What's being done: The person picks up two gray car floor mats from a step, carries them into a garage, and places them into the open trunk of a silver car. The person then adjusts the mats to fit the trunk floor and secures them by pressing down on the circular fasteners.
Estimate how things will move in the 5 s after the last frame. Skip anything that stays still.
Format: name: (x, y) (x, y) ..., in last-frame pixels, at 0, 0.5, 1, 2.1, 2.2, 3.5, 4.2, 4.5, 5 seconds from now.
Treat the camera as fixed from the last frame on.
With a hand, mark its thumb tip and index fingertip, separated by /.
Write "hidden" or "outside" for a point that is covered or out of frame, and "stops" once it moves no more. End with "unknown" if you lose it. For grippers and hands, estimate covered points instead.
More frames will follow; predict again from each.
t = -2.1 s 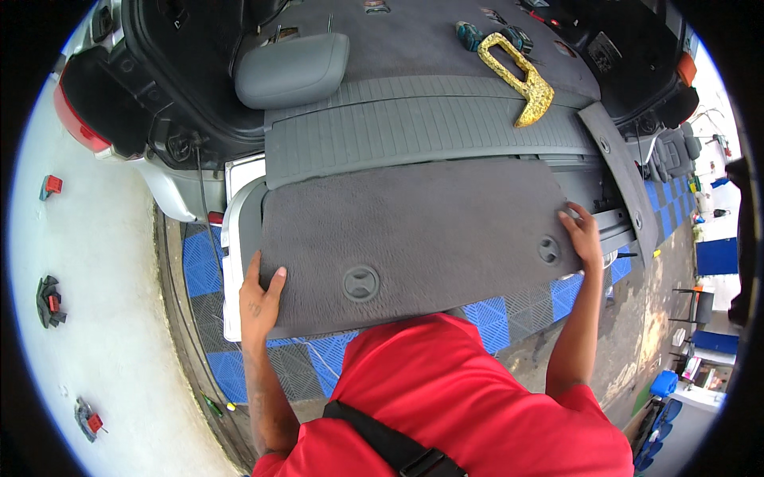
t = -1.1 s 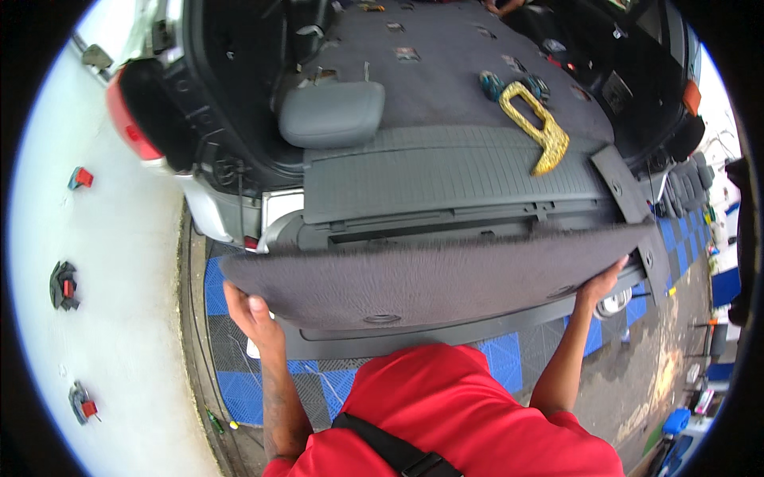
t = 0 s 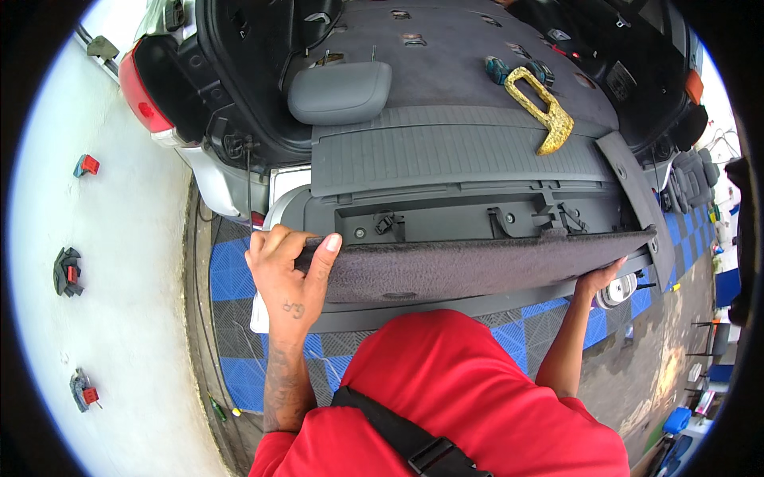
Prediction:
gray carpeted floor panel: (460, 270) (474, 277) (498, 265) (473, 264) (473, 261) (455, 242) (435, 246) (433, 245) (440, 242)
left hand: (339, 241)/(316, 246) (312, 252)/(305, 267) (503, 286)/(479, 237) (280, 268)/(266, 253) (277, 266)/(262, 252) (305, 242)/(284, 224) (322, 276)/(304, 261) (321, 266)/(303, 255) (311, 255)/(287, 251)
right hand: (620, 257)/(618, 246) (618, 266)/(621, 257) (613, 260)/(618, 250) (614, 254)/(614, 243) (611, 250)/(611, 239) (569, 241)/(577, 238) (563, 243)/(572, 245) (562, 240)/(571, 244) (555, 237)/(572, 242)

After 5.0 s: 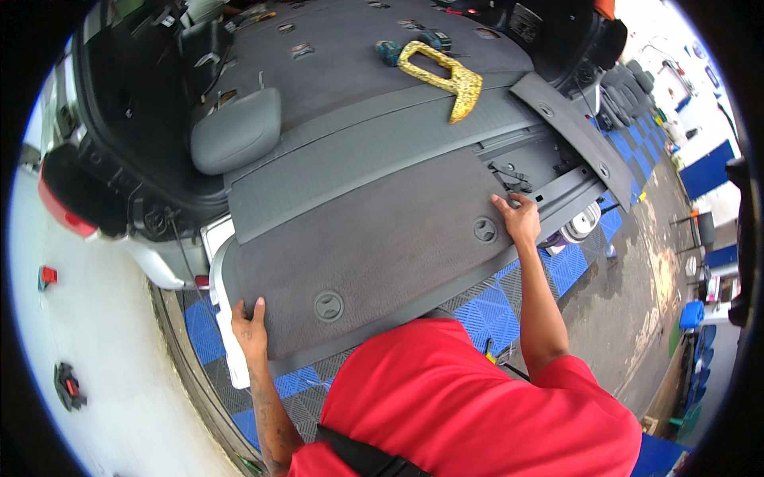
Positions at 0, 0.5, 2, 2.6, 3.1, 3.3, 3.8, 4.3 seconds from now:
gray carpeted floor panel: (372, 248) (392, 230) (434, 208) stops
gray carpeted floor panel: (578, 134) (578, 134) (578, 134) (578, 134) (568, 139) (568, 136) (560, 178) (540, 198)
yellow patterned trim piece: (454, 79) (454, 79) (459, 54) (490, 39) (481, 46) stops
left hand: (260, 300)/(240, 303) (307, 242)/(300, 235) (424, 264)/(407, 258) (421, 263)/(405, 257) (418, 261)/(401, 255) (421, 257)/(403, 251) (422, 255)/(405, 244) (417, 252)/(401, 243)
right hand: (494, 199)/(515, 198) (495, 198)/(508, 199) (507, 48)/(499, 36) (528, 54)/(540, 51) (574, 152)/(551, 158) (574, 149)/(564, 148) (601, 207)/(595, 202) (582, 218)/(574, 211)

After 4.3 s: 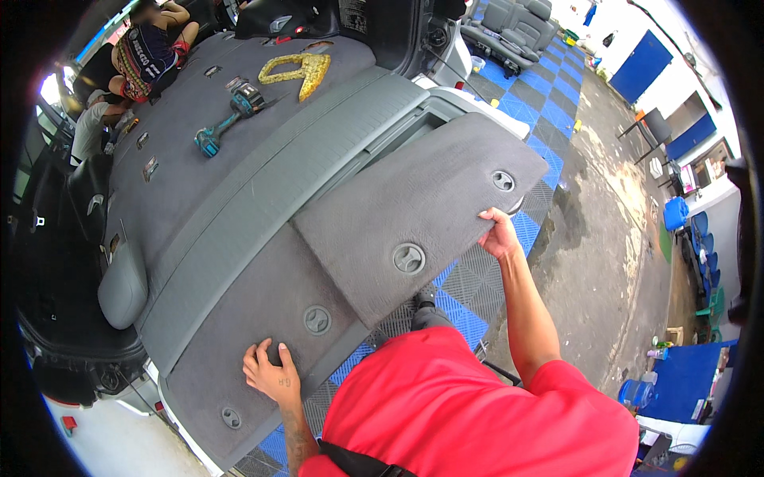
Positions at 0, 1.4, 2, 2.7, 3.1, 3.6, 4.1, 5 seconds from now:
gray carpeted floor panel: (424, 212) (420, 175) (408, 178) (403, 188) stops
long gray ribbed hinged flap: (263, 197) (291, 175) (280, 160) (271, 150) (269, 164) (272, 155) (288, 184) (269, 202)
left hand: (282, 347)/(267, 343) (278, 186)/(281, 207) (259, 170)/(266, 174) (243, 141)/(251, 153) (255, 145)/(262, 157) (252, 146)/(260, 159) (297, 186)/(300, 204) (352, 326)/(312, 316)
right hand: (481, 216)/(472, 208) (451, 193)/(468, 221) (453, 195)/(469, 221) (442, 194)/(441, 217) (447, 195)/(449, 216) (448, 188)/(464, 202) (419, 203)/(420, 198) (394, 276)/(368, 263)

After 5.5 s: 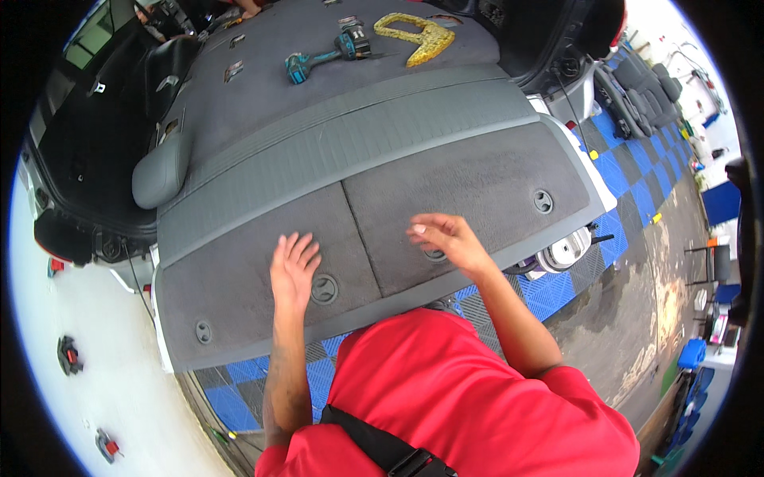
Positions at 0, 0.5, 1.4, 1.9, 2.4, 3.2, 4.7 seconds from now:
gray carpeted floor panel: (466, 203) (466, 203) (466, 203) (468, 198) (453, 111) (433, 112) (430, 110)
long gray ribbed hinged flap: (334, 151) (333, 136) (373, 132) (372, 102) (332, 87) (260, 143) (258, 151)
left hand: (293, 242)/(299, 233) (286, 161)/(294, 158) (371, 172)/(370, 149) (352, 123)/(364, 116) (336, 101)/(342, 84) (346, 110)/(348, 94) (305, 96)/(315, 92)
right hand: (416, 231)/(411, 223) (492, 218)/(486, 215) (568, 212)/(575, 221) (541, 206)/(557, 210) (514, 83)/(538, 105) (465, 93)/(490, 35) (463, 90)/(450, 45)

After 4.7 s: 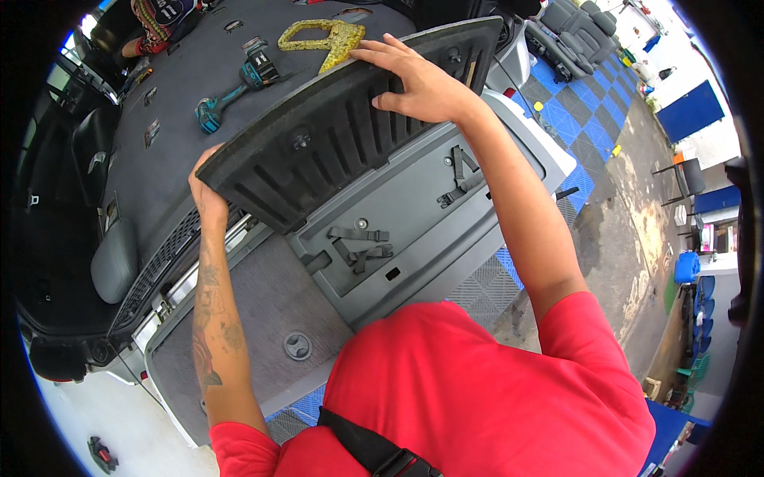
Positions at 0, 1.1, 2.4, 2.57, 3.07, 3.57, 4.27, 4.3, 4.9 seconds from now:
gray carpeted floor panel: (352, 125) (417, 211) (420, 204) (414, 208) stops
long gray ribbed hinged flap: (191, 227) (249, 137) (256, 133) (254, 131) (261, 134) (274, 173) (255, 201) stops
left hand: (216, 155)/(227, 145) (230, 126)/(230, 128) (235, 122)/(230, 126) (235, 123)/(230, 128) (239, 131)/(235, 135) (282, 210)/(282, 210) (260, 359)/(239, 349) (260, 359)/(239, 349) (193, 407)/(183, 408)
right hand: (380, 100)/(354, 52) (458, 257)/(434, 221) (457, 261)/(436, 223) (451, 266)/(434, 224) (383, 249)/(391, 205) (390, 239)/(399, 199) (324, 317)/(326, 296) (316, 347)/(311, 327) (310, 358)/(308, 338)

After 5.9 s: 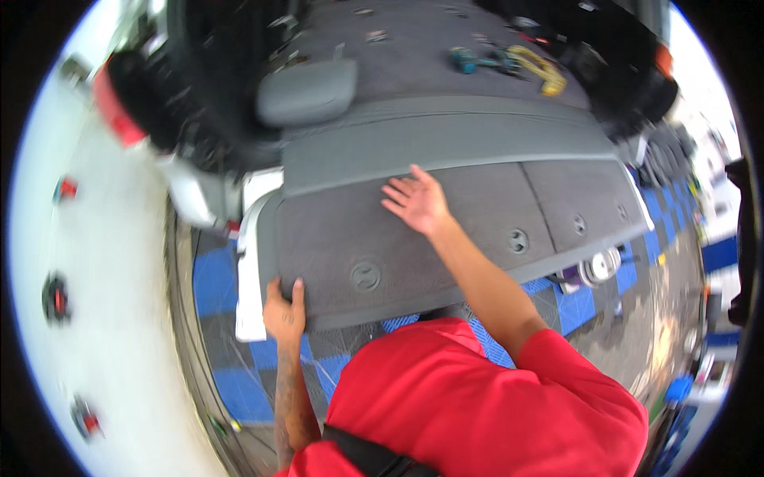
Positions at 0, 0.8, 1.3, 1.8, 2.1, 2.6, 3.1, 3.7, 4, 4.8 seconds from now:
long gray ribbed hinged flap: (466, 141) (474, 138) (448, 110) (445, 114) (457, 126) (464, 135) stops
left hand: (299, 282)/(275, 279) (282, 171)/(278, 172) (266, 122)/(263, 121) (281, 126)/(273, 122) (293, 154)/(282, 142) (298, 232)/(285, 210) (317, 263)/(303, 239) (329, 284)/(315, 253) (358, 299)/(344, 269) (353, 270)/(344, 257)
right hand: (410, 166)/(399, 179) (455, 222)/(456, 217) (438, 288)/(455, 255) (402, 305)/(403, 263) (360, 315)/(353, 276) (375, 252)/(375, 232) (398, 249)/(405, 224) (433, 282)/(450, 251) (436, 310)/(443, 285) (504, 317)/(505, 305)

